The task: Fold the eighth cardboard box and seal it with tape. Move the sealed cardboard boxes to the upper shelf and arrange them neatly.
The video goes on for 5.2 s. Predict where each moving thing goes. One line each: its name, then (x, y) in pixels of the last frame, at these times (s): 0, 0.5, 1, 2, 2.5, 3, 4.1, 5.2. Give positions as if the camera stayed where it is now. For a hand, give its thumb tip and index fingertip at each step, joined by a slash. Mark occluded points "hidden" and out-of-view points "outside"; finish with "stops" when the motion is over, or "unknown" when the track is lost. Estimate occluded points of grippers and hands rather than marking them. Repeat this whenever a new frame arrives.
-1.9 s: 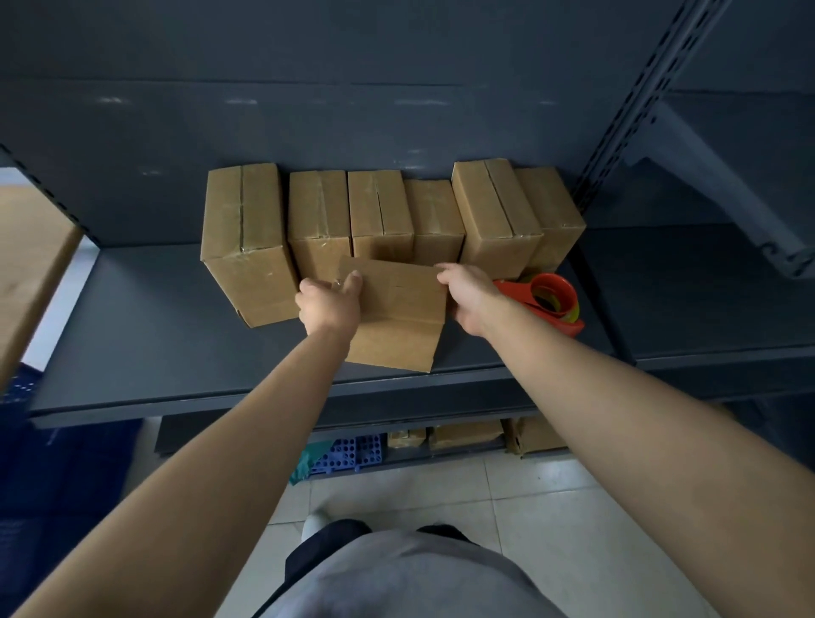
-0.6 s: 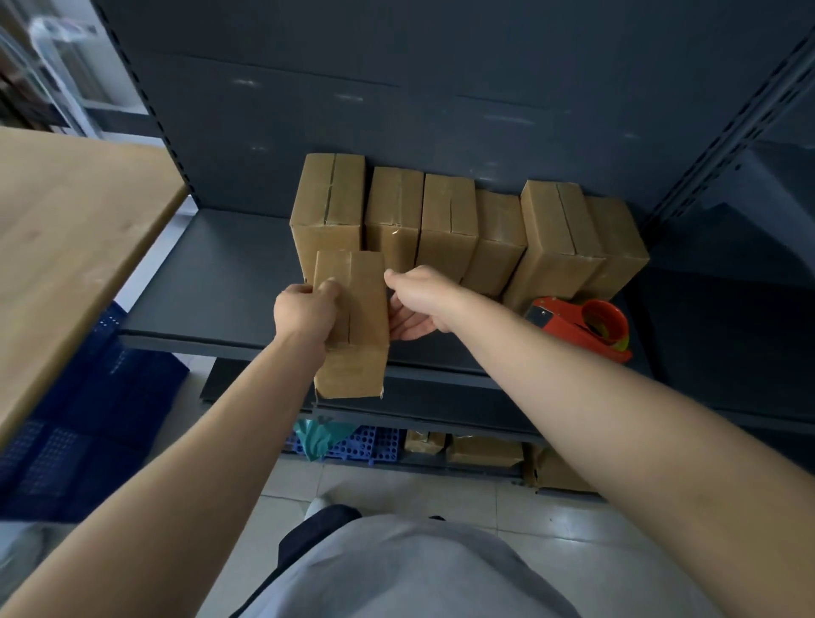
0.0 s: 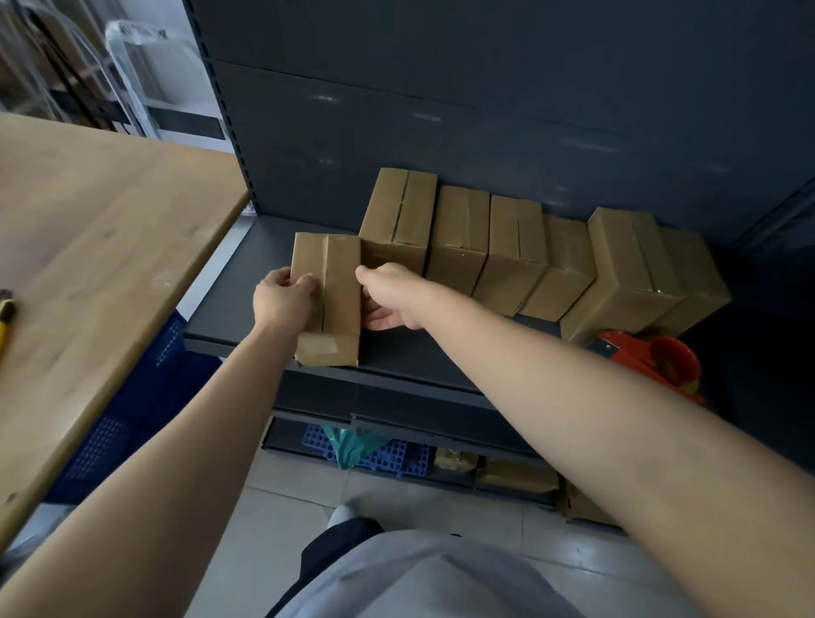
small brown cardboard box: (326, 299) (329, 297) (326, 294) (331, 288) (339, 304) (357, 362) (798, 194) outside
small brown cardboard box: (457, 238) (457, 238) (457, 238) (454, 249) (458, 282) (468, 320) outside outside
left hand: (311, 275)/(302, 266) (363, 281)/(299, 259) (363, 323)/(289, 278) (375, 302)/(299, 281) (385, 326)/(307, 303) (404, 396)/(320, 374) (763, 244)/(628, 221) outside
right hand: (359, 270)/(358, 293) (451, 260)/(478, 231) (424, 257)/(463, 227) (430, 259)/(462, 236) (434, 302)/(481, 266) (454, 344)/(508, 302) outside outside

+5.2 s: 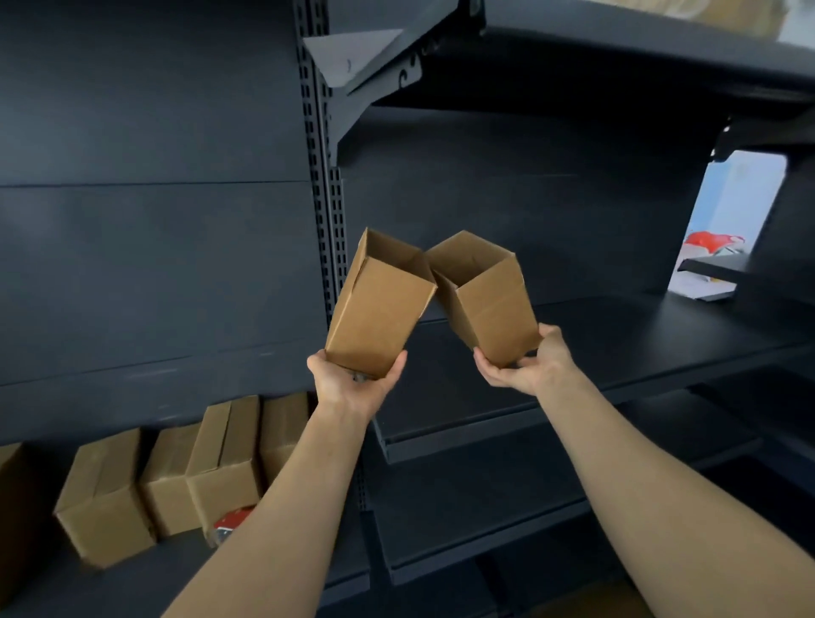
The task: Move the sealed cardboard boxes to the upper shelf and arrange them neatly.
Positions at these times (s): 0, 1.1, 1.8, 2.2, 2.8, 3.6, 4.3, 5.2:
small brown cardboard box: (379, 303) (443, 326) (455, 309) (541, 301) (652, 283) (645, 278) (668, 274) hidden
small brown cardboard box: (484, 298) (510, 311) (509, 300) (597, 296) (688, 281) (681, 272) (724, 259) hidden
left hand: (333, 346)/(361, 345) (455, 334)/(400, 308) (457, 322)/(418, 299) (539, 311)/(506, 290) (640, 285)/(630, 245) (624, 276)/(624, 251) (653, 248)/(646, 228) (297, 407)/(284, 349)
right hand: (526, 322)/(501, 338) (504, 331)/(543, 286) (495, 319)/(530, 294) (583, 310)/(623, 288) (675, 295)/(699, 276) (672, 275)/(681, 273) (677, 253)/(688, 228) (345, 378)/(354, 309)

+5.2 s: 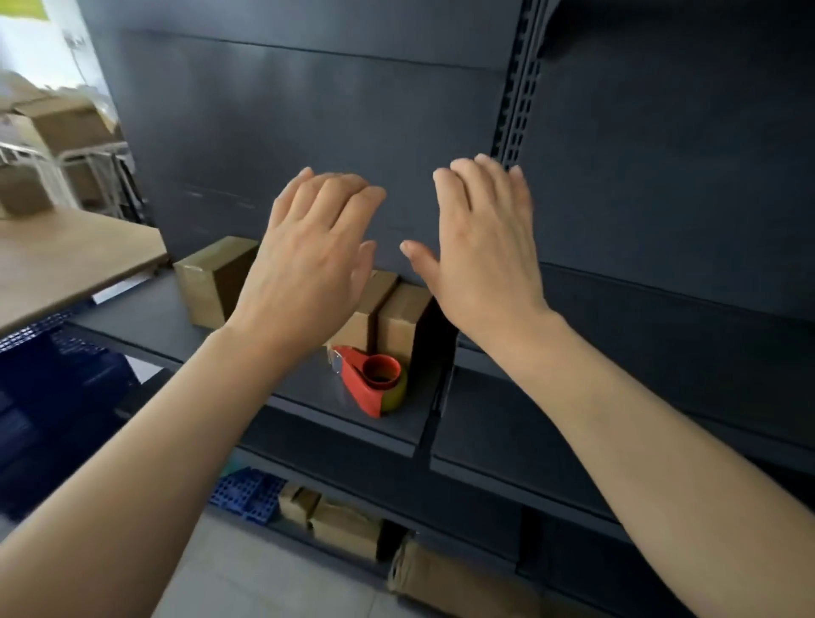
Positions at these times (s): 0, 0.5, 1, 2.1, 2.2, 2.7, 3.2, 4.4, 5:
small brown cardboard box: (295, 298) (295, 298) (295, 298) (290, 291) (286, 291) (289, 253) (290, 251) (317, 176) (532, 176)
small brown cardboard box: (404, 321) (404, 321) (404, 321) (404, 321) (404, 321) (399, 314) (403, 318) (395, 186) (671, 207)
left hand: (361, 246)/(368, 193) (270, 250)/(269, 218) (275, 269)/(281, 253) (301, 293)/(277, 275) (298, 292)/(272, 273) (298, 269)/(272, 242) (298, 273)/(273, 243) (309, 223)/(286, 172) (541, 256)/(503, 182)
right hand: (413, 244)/(448, 186) (319, 249)/(342, 214) (317, 271)/(350, 254) (329, 287)/(373, 284) (344, 277)/(381, 281) (390, 298)/(418, 293) (379, 313)/(416, 299) (359, 221)/(427, 168) (611, 257)/(751, 180)

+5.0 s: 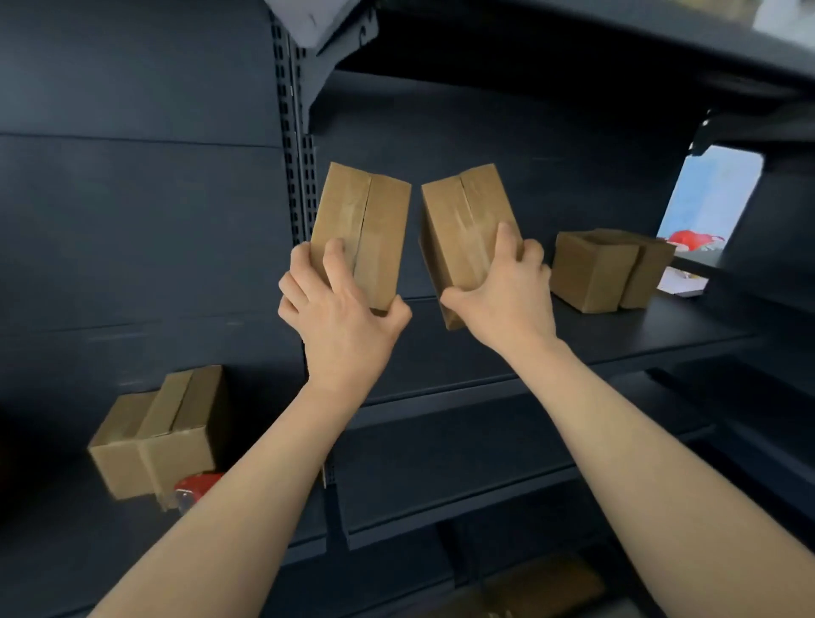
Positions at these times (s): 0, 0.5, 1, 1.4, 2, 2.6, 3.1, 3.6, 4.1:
small brown cardboard box: (360, 240) (497, 230) (540, 237) (562, 260) (517, 284) (513, 314) (491, 319) (472, 320) (483, 310)
small brown cardboard box: (469, 242) (592, 233) (623, 236) (651, 239) (635, 250) (609, 270) (588, 277) (579, 288) (563, 294)
left hand: (398, 303)/(342, 250) (526, 284)/(478, 237) (564, 254)/(506, 234) (570, 263)/(517, 263) (537, 346)/(529, 286) (561, 340)/(537, 284) (499, 298)/(424, 303) (467, 294)/(409, 319) (487, 283)/(427, 301)
right hand: (446, 288)/(504, 216) (565, 275)/(616, 214) (610, 257)/(647, 214) (649, 245)/(663, 219) (637, 252)/(650, 226) (624, 260)/(628, 251) (605, 266)/(599, 265) (603, 272)/(596, 278) (591, 280)/(588, 287)

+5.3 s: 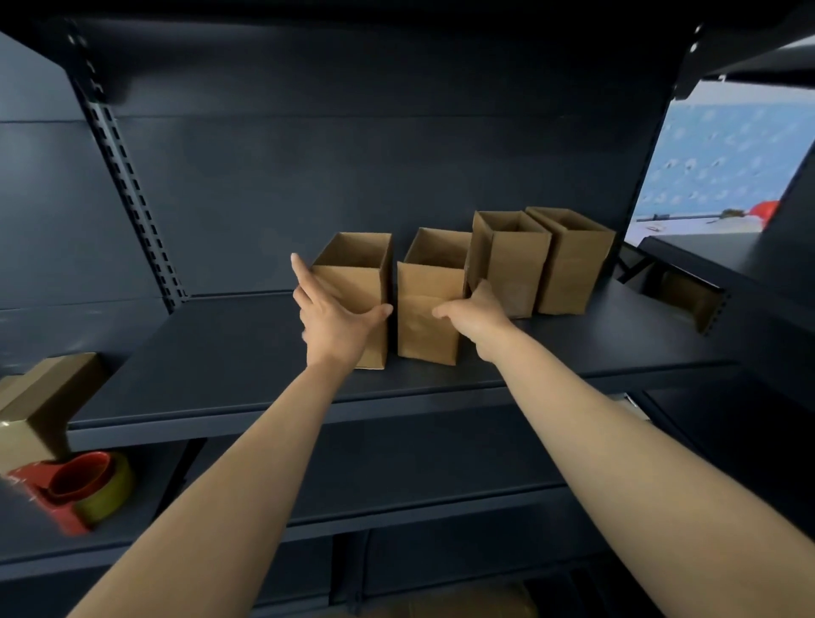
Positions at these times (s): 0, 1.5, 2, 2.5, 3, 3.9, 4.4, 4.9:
small brown cardboard box: (354, 298) (403, 272) stops
small brown cardboard box: (433, 294) (464, 264) (463, 274) stops
large brown cardboard box: (45, 408) (45, 408) (45, 408) (45, 408) (45, 408) (45, 408) (45, 408) (34, 394)
left hand: (391, 303)/(295, 255) (408, 270)/(379, 250) (361, 227)/(363, 192) outside outside outside outside outside
right hand: (435, 308)/(473, 279) (496, 259)/(502, 256) (428, 215)/(436, 175) (15, 264)/(19, 197) outside outside outside/(28, 365) outside/(24, 353)

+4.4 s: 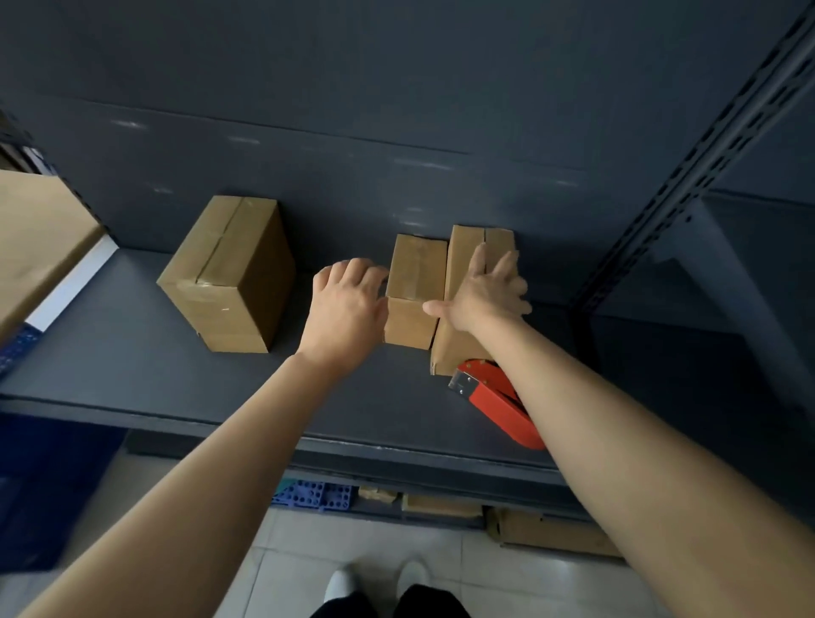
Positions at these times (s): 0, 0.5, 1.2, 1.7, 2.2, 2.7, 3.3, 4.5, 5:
large brown cardboard box: (474, 297) (482, 282) (344, 214) (319, 210) (336, 198) (532, 157) outside outside outside
large brown cardboard box: (230, 273) (230, 273) (230, 273) (232, 272) (194, 220) (317, 147) (669, 57) outside outside
left hand: (379, 298)/(379, 273) (385, 288)/(383, 262) (244, 274)/(187, 240) (248, 285)/(189, 257) (202, 253)/(119, 204) (376, 240)/(229, 131) (805, 272)/(643, 3) outside outside
right hand: (428, 305)/(487, 245) (446, 283)/(501, 232) (287, 249)/(339, 164) (268, 250)/(314, 162) (274, 238)/(332, 134) (461, 233)/(630, 55) unknown

